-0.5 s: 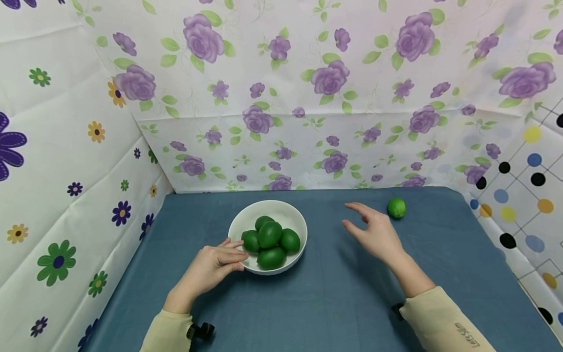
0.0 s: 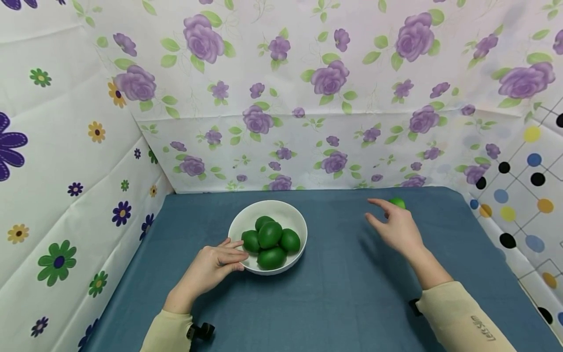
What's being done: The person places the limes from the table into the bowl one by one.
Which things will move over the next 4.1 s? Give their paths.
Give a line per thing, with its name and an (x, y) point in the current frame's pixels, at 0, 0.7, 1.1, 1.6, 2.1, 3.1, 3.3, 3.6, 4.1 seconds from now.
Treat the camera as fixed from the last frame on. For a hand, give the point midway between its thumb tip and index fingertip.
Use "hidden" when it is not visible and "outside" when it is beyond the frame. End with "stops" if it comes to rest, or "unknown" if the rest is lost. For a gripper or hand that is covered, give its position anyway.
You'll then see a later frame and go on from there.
bright green lime: (397, 205) (397, 205) (396, 204) (396, 206) (397, 206) (387, 205) (368, 200) (337, 198) (304, 209)
right hand: (361, 206) (385, 199) (386, 199) (389, 201) (389, 201) (378, 199) (361, 195) (329, 195) (297, 205)

